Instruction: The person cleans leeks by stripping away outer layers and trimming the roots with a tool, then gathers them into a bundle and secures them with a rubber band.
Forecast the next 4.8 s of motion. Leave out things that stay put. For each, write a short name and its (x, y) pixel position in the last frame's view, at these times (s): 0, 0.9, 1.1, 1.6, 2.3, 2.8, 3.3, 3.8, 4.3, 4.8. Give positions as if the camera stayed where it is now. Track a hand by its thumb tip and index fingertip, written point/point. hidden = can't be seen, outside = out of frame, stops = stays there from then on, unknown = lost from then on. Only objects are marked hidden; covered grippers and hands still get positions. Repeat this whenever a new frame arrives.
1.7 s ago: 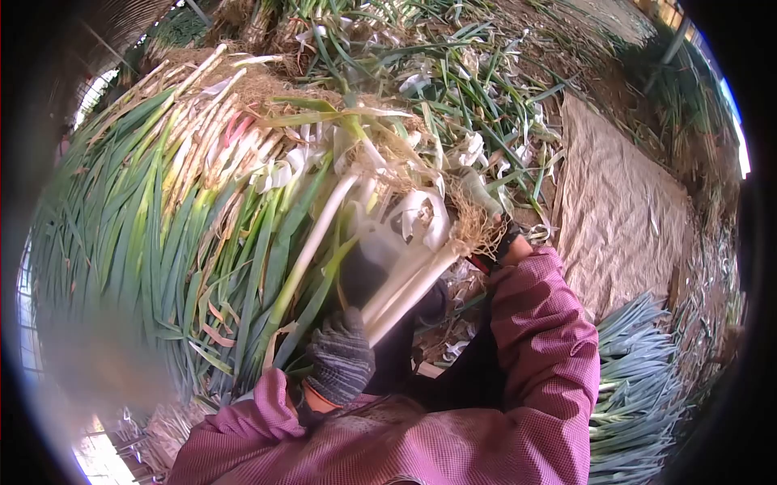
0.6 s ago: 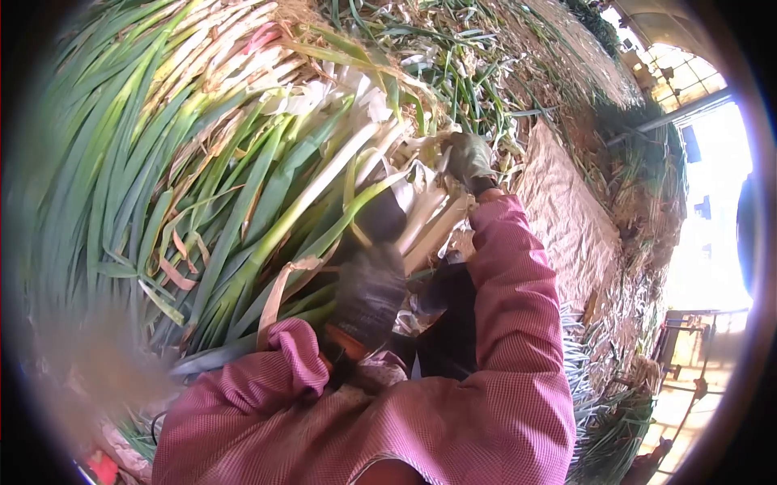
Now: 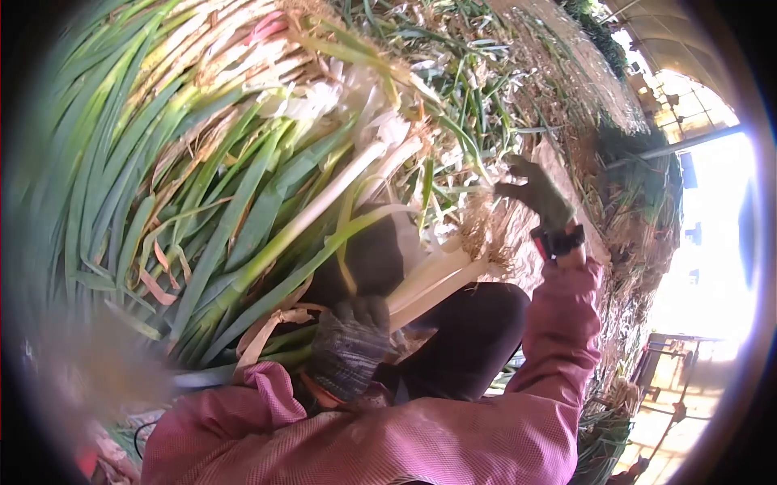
bunch of peeled leeks: (382, 315) (383, 317) (387, 313) (387, 312) (398, 370) outside hidden hidden hidden hidden
long leek with curved white stem: (270, 255) (270, 255) (270, 255) (270, 255) (270, 255) (270, 255) (252, 244) (200, 244) (329, 346) (289, 374)
torn green leek leaf: hidden hidden hidden hidden hidden hidden hidden hidden (348, 225) (407, 173)
left hand: (375, 322)/(368, 312) (380, 323)/(374, 316) (376, 322)/(367, 300) (376, 318)/(371, 303) (277, 295)/(274, 286) (285, 255)/(283, 234) (258, 252)/(247, 225) (245, 220)/(228, 217) (353, 370)/(341, 353) (312, 390)/(305, 387)
right hand: (494, 189)/(506, 160) (509, 216)/(515, 183) (489, 228)/(509, 207) (527, 245)/(564, 195) (514, 316)/(534, 319) outside (437, 467)/(443, 470) (518, 326)/(545, 298) (435, 165)/(453, 127) (459, 183)/(453, 171)

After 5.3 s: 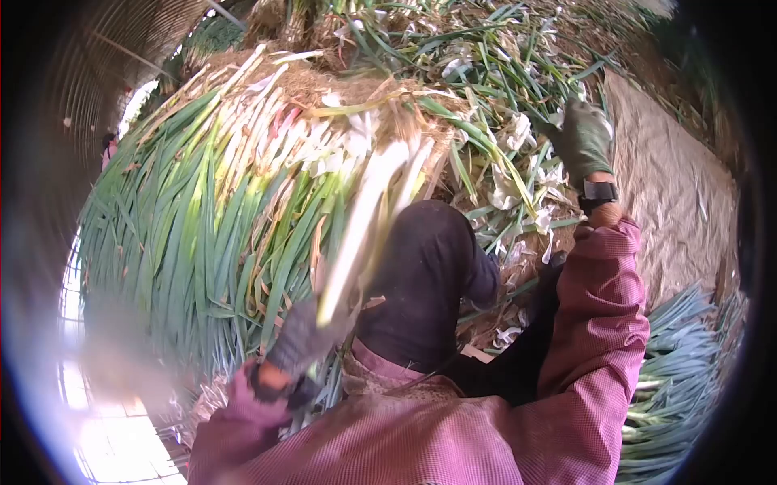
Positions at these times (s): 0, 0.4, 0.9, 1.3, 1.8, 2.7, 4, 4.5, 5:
long leek with curved white stem: (325, 315) (374, 213) (284, 208) (329, 180) (282, 185) (481, 231) outside hidden hidden
slender leek with roots: (386, 230) (386, 230) (300, 233) (344, 209) (303, 223) (431, 274) outside hidden hidden
left hand: (350, 318)/(343, 315) (408, 221)/(386, 210) (303, 209)/(294, 210) (349, 202)/(337, 202) (314, 204)/(310, 193) (437, 236)/(445, 211) (420, 249)/(411, 214) (469, 282)/(454, 238) (322, 248)/(299, 213)
right hand: (549, 114)/(569, 108) (530, 151)/(535, 147) (500, 163)/(509, 149) (354, 227)/(359, 177) (529, 76)/(545, 77) (467, 241)/(468, 236) outside outside (629, 452)/(640, 457)

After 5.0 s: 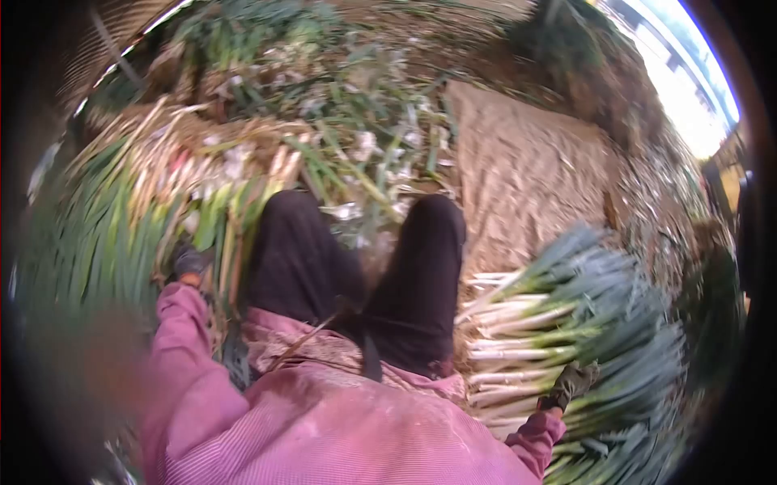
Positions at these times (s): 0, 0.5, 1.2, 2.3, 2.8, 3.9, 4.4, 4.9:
handful of cleaned leeks: hidden hidden (519, 241) (529, 260) (530, 251) (635, 318) (584, 368) (618, 324)
thin short-leaved leek: hidden hidden hidden hidden hidden (579, 334) (526, 351) (528, 344)
left hand: (212, 249)/(193, 225) (208, 257)/(198, 244) (221, 215)/(225, 210) (369, 204)/(371, 196) (370, 204)/(371, 200) (353, 206)/(351, 208) (354, 172)/(352, 172) (346, 184)/(347, 181)
right hand: (578, 364)/(595, 362) (333, 202)/(330, 193) (313, 219)/(305, 212) (525, 271)/(530, 277) (513, 256)/(513, 265) (626, 354)/(625, 348) (558, 385)/(555, 391) (543, 332)/(549, 329)

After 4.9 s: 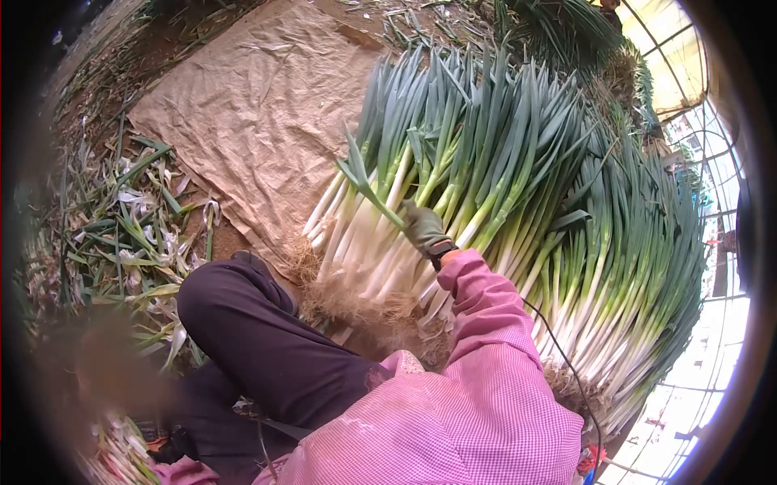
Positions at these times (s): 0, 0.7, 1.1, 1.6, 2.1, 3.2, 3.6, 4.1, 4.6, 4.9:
thin short-leaved leek: (410, 230) (440, 210) (472, 209) hidden hidden hidden hidden hidden hidden hidden
metal leek peeling tool: hidden hidden hidden hidden hidden outside outside (209, 475) (212, 481) outside
left hand: (139, 370)/(138, 365) (147, 376)/(147, 374) (154, 378)/(154, 374) outside outside outside outside outside (186, 463)/(178, 465) (195, 465)/(190, 469)
right hand: (409, 212)/(411, 201) (440, 212)/(440, 187) (473, 199)/(481, 192) (430, 206)/(433, 196) (252, 433)/(241, 425) outside outside outside outside outside

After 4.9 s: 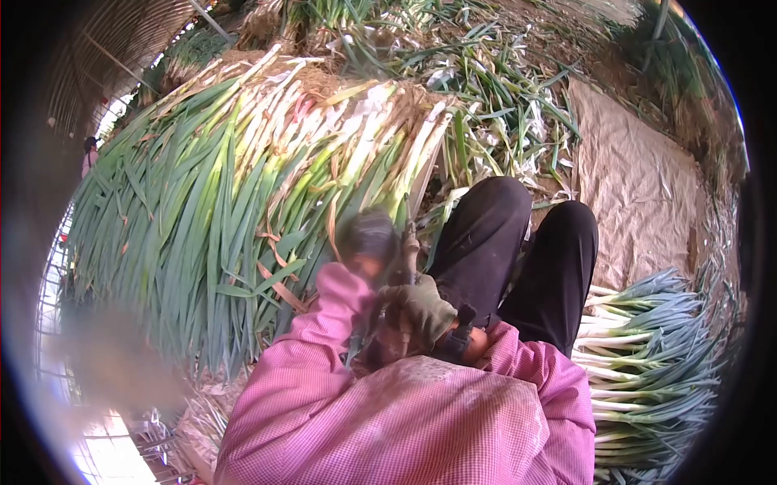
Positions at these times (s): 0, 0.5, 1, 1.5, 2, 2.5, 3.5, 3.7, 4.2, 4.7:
metal leek peeling tool: (410, 255) (403, 249) (404, 214) (397, 224) (398, 232) (398, 229) (405, 237) (402, 226) (389, 216) (373, 225)
thick leek with loose skin: (395, 204) (384, 222) (381, 223) (366, 214) (380, 179) (373, 198) (378, 219) (372, 226) (364, 251) (350, 260)
left hand: (390, 226)/(382, 219) (381, 251)/(374, 233) (383, 267)/(370, 239) (367, 252)/(367, 245) (387, 187)/(375, 169) (379, 200)/(366, 191) (392, 247)/(374, 226) (371, 258)/(358, 243) (351, 280)/(358, 274) (348, 272)/(360, 270)
right hand: (381, 292)/(390, 286) (379, 290)/(382, 278) (379, 247)/(379, 242) (373, 268)/(378, 253) (378, 272)/(380, 259) (381, 272)/(381, 261) (375, 269)/(378, 261) (376, 261)/(380, 252) (370, 259)/(371, 248) (361, 268)/(363, 258)

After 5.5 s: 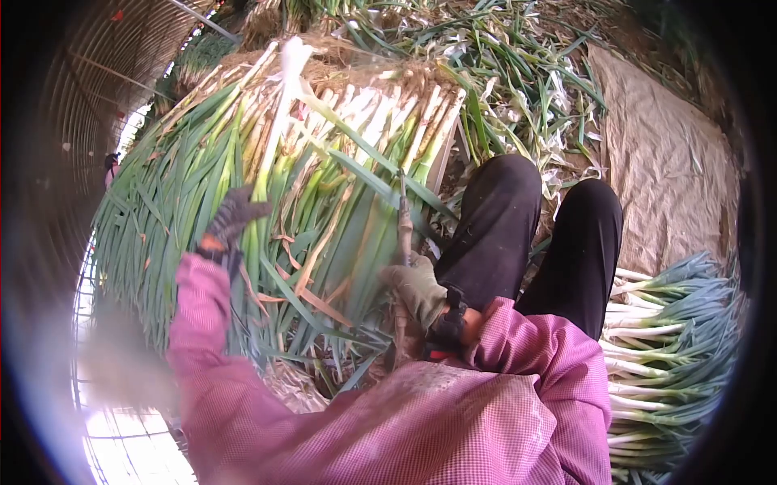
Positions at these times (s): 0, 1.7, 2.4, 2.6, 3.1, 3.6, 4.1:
metal leek peeling tool: (404, 228) (423, 240) (408, 229) (403, 226) (390, 243) (404, 225) (406, 228)
thick leek with loose skin: (259, 200) (317, 187) stops
leek with green leaves: hidden (392, 180) (383, 235) (379, 258) (385, 241) (387, 254) (389, 256)
left hand: (273, 207)/(270, 195) (395, 198)/(391, 192) (389, 262)/(392, 259) (378, 290)/(382, 287) (383, 266)/(386, 257) (393, 292)/(393, 278) (395, 315)/(394, 305)
right hand: (380, 272)/(388, 262) (401, 290)/(398, 281) (389, 274)/(392, 267) (382, 271)/(388, 264) (377, 290)/(380, 277) (383, 270)/(388, 261) (382, 267)/(387, 260)

